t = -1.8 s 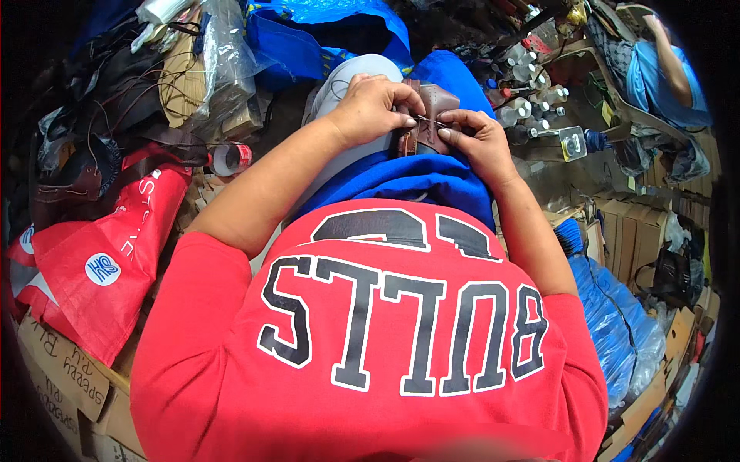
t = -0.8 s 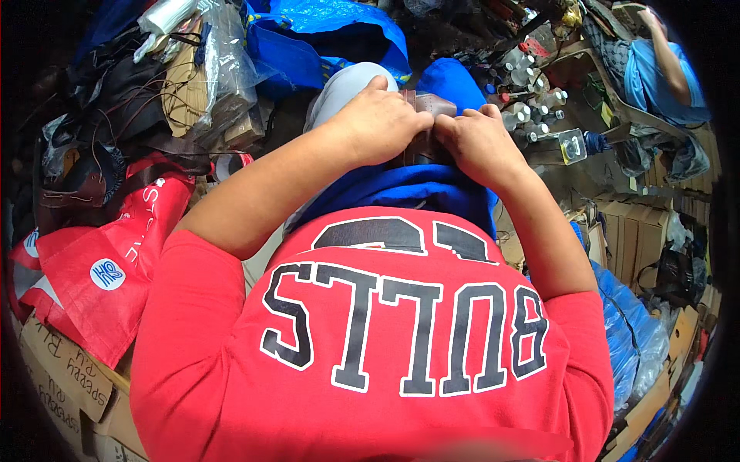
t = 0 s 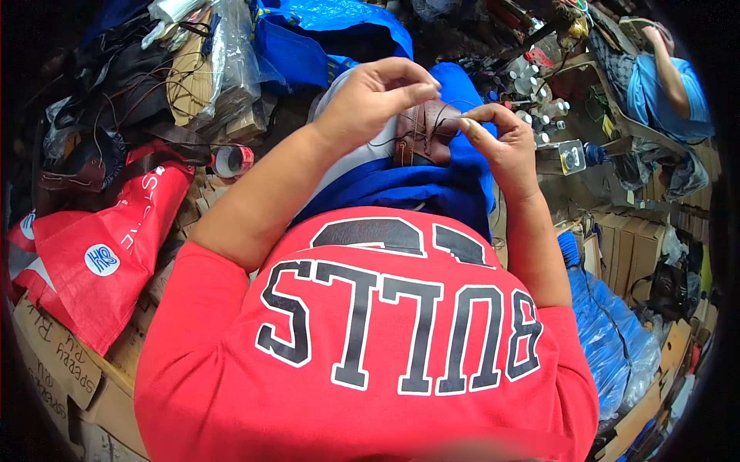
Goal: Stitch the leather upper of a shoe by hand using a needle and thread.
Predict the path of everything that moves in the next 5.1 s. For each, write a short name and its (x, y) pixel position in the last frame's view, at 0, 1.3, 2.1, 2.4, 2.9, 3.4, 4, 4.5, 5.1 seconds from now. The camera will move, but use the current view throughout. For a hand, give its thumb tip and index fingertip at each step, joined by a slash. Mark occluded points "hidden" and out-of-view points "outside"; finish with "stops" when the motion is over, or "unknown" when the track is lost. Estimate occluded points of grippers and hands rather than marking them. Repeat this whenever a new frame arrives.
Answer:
brown leather shoe: (424, 132) (424, 132) (428, 130) (432, 140) (448, 140) (443, 138) (442, 139) (441, 139) (433, 132)
needle with dark thread: (449, 118) (364, 115) (433, 140) (433, 140) (487, 158) (435, 141) (426, 139) (431, 138) (431, 131)
left hand: (428, 92)/(428, 93) (327, 101)/(315, 97) (407, 113)/(417, 79) (431, 133)/(453, 95) (437, 137)/(451, 106) (432, 137)/(448, 105) (431, 137)/(448, 107) (433, 136)/(443, 109) (373, 90)/(400, 76)
right hand: (464, 125)/(465, 123) (577, 125)/(566, 140) (468, 125)/(466, 103) (457, 143)/(470, 129) (512, 170)/(510, 153) (469, 154)/(469, 146) (471, 155)/(469, 148) (465, 157)/(461, 145) (457, 152)/(453, 140)

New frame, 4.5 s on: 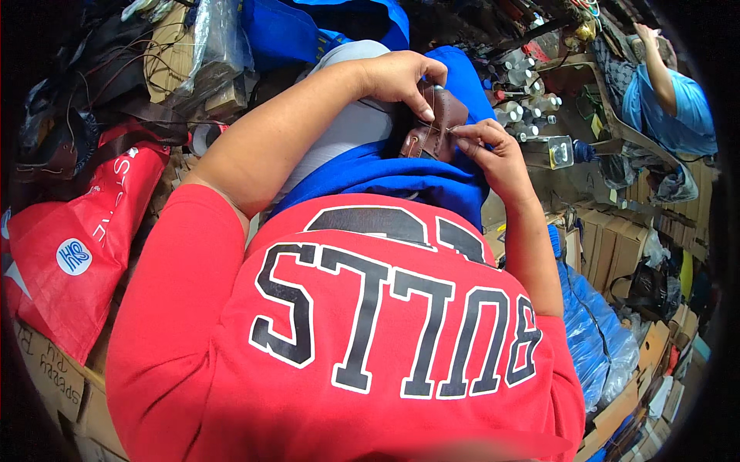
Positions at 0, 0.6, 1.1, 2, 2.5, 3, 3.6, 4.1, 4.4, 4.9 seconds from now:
brown leather shoe: (435, 125) (427, 117) (425, 119) (426, 121) (427, 120) (427, 120) (427, 121) (421, 116) stops
needle with dark thread: (447, 129) (449, 121) (445, 116) (451, 116) (454, 117) (454, 118) (456, 121) (448, 109) stops
left hand: (426, 121)/(438, 93) (366, 69)/(397, 56) (406, 102)/(414, 101) (411, 109)/(419, 107) (416, 109)/(420, 111) (415, 109)/(422, 111) (413, 113)/(421, 115) (392, 107)/(415, 107) (396, 103)/(415, 104) (401, 90)/(419, 96)
right hand: (458, 145)/(455, 132) (451, 139)/(448, 127) (456, 132)/(443, 123) (452, 130)/(443, 121) (451, 130)/(444, 123) (452, 130)/(442, 123) (451, 131)/(440, 122) (449, 132)/(436, 118) (451, 131)/(436, 115) (445, 124)/(438, 112)

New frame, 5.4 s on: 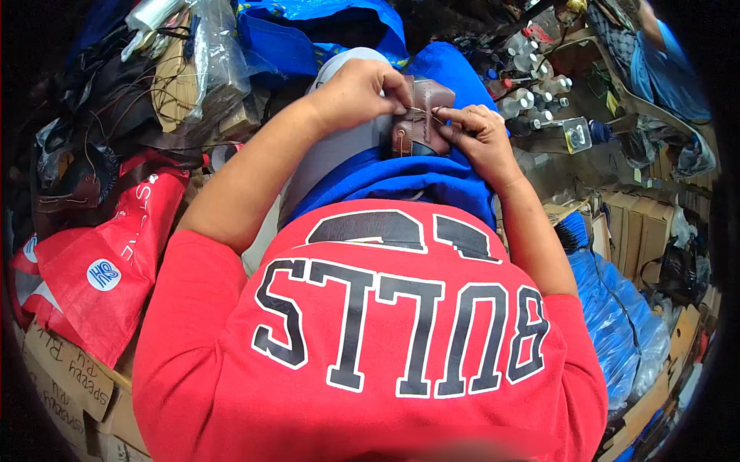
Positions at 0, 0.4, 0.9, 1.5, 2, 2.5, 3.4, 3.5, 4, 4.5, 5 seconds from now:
brown leather shoe: (421, 117) (420, 115) (423, 113) (426, 115) (424, 115) (424, 115) (424, 115) (424, 115) (442, 149) (451, 162) (434, 146)
needle with dark thread: (421, 111) (423, 111) (426, 111) (434, 118) (357, 102) (360, 109) (340, 133) (346, 126) (448, 148) (474, 153) (474, 153)
left hand: (396, 111)/(407, 106) (404, 110)/(413, 104) (413, 109)/(415, 102) (401, 113)/(412, 108) (301, 100)/(312, 97) (235, 34)/(253, 40) (268, 109)/(262, 111) (292, 97)/(283, 92) (437, 136)/(452, 103) (441, 149)/(465, 118) (431, 139)/(439, 108)
right hand: (445, 131)/(439, 115) (440, 130)/(437, 113) (432, 114)/(434, 110) (448, 132)/(441, 125) (526, 151)/(526, 149) (583, 87)/(568, 93) (546, 168)/(541, 177) (538, 173)/(533, 181) (542, 206)/(537, 209) (486, 174)/(490, 146) (459, 145)/(458, 119)

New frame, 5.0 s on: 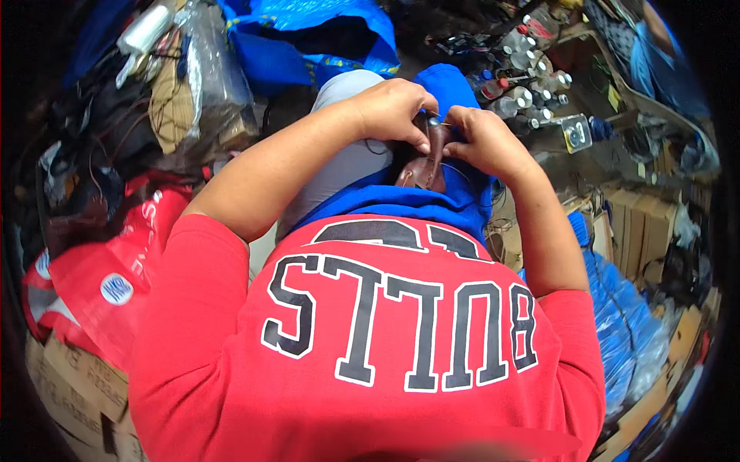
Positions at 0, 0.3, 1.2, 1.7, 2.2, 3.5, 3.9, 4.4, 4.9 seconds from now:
needle with dark thread: (451, 169) (451, 169) (433, 151) (433, 149) (432, 144) (419, 139) stops
left hand: (420, 149)/(428, 116) (419, 139)/(421, 107) (425, 137)/(433, 108) (427, 138)/(436, 109) (427, 139)/(435, 110) (400, 132)/(408, 129) (404, 133)/(411, 132) (389, 134)/(405, 131) (411, 144)/(411, 135)
right hand: (448, 154)/(447, 127) (458, 134)/(444, 111) (461, 151)/(458, 141) (464, 150)/(462, 142) (458, 151)/(457, 141) (454, 147)/(442, 139) (452, 150)/(442, 140) (449, 151)/(439, 139) (438, 150)/(437, 136)

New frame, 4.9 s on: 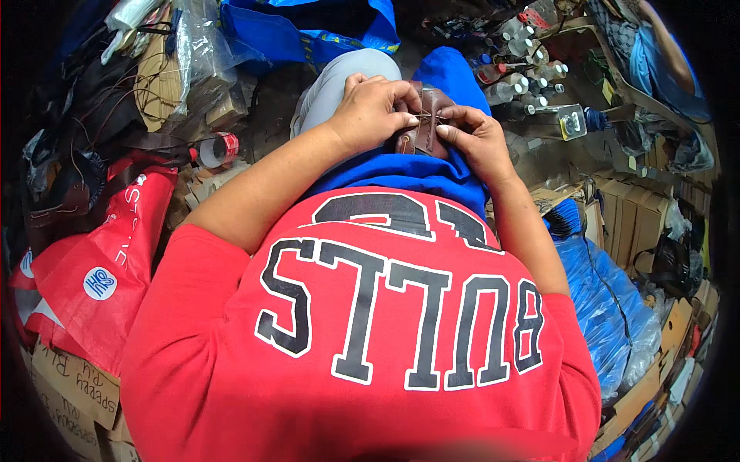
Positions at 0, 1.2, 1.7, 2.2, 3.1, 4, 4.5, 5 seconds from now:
brown leather shoe: (424, 120) (424, 120) (424, 120) (424, 120) (436, 134) (432, 135) (434, 136) (425, 131)
needle with dark thread: (427, 115) (455, 128) (418, 112) (356, 100) (461, 144) (451, 137) (441, 132) (425, 127)
left hand: (414, 122)/(414, 114) (332, 113)/(346, 114) (387, 25)/(399, 36) (302, 95)/(288, 95) (419, 126)/(439, 96) (419, 127)/(441, 96) (424, 124)/(437, 97) (397, 120)/(414, 110)
right hand: (440, 130)/(439, 116) (495, 145)/(493, 144) (539, 61)/(521, 75) (516, 153)/(529, 161) (477, 137)/(476, 113) (463, 144)/(462, 135) (451, 141)/(452, 134) (463, 143)/(451, 133)

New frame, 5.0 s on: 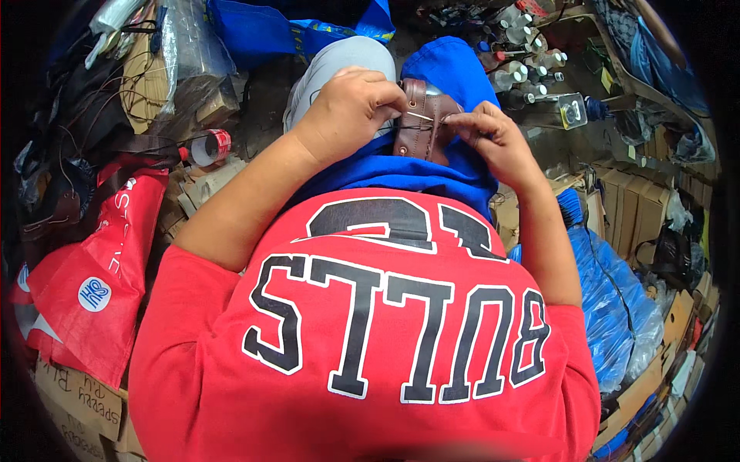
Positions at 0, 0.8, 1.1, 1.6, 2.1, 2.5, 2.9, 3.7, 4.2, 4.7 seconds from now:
needle with dark thread: (423, 117) (427, 120) (430, 120) (425, 116) (425, 113) (426, 113) (433, 113) (399, 104) (355, 95) (346, 98)
left hand: (394, 111)/(411, 99) (402, 117)/(411, 111) (397, 121)/(414, 117) (399, 111)/(413, 107) (406, 116)/(408, 108) (415, 116)/(412, 109) (396, 113)/(396, 106) (355, 93)/(351, 95) (261, 42)/(263, 56) (299, 101)/(277, 100)
right hand: (463, 133)/(451, 123) (465, 129)/(448, 120) (459, 132)/(447, 122) (452, 128)/(442, 117) (441, 128)/(440, 110) (435, 117)/(438, 115) (457, 121)/(462, 122) (486, 109)/(487, 109) (577, 100)/(568, 112) (521, 147)/(536, 157)

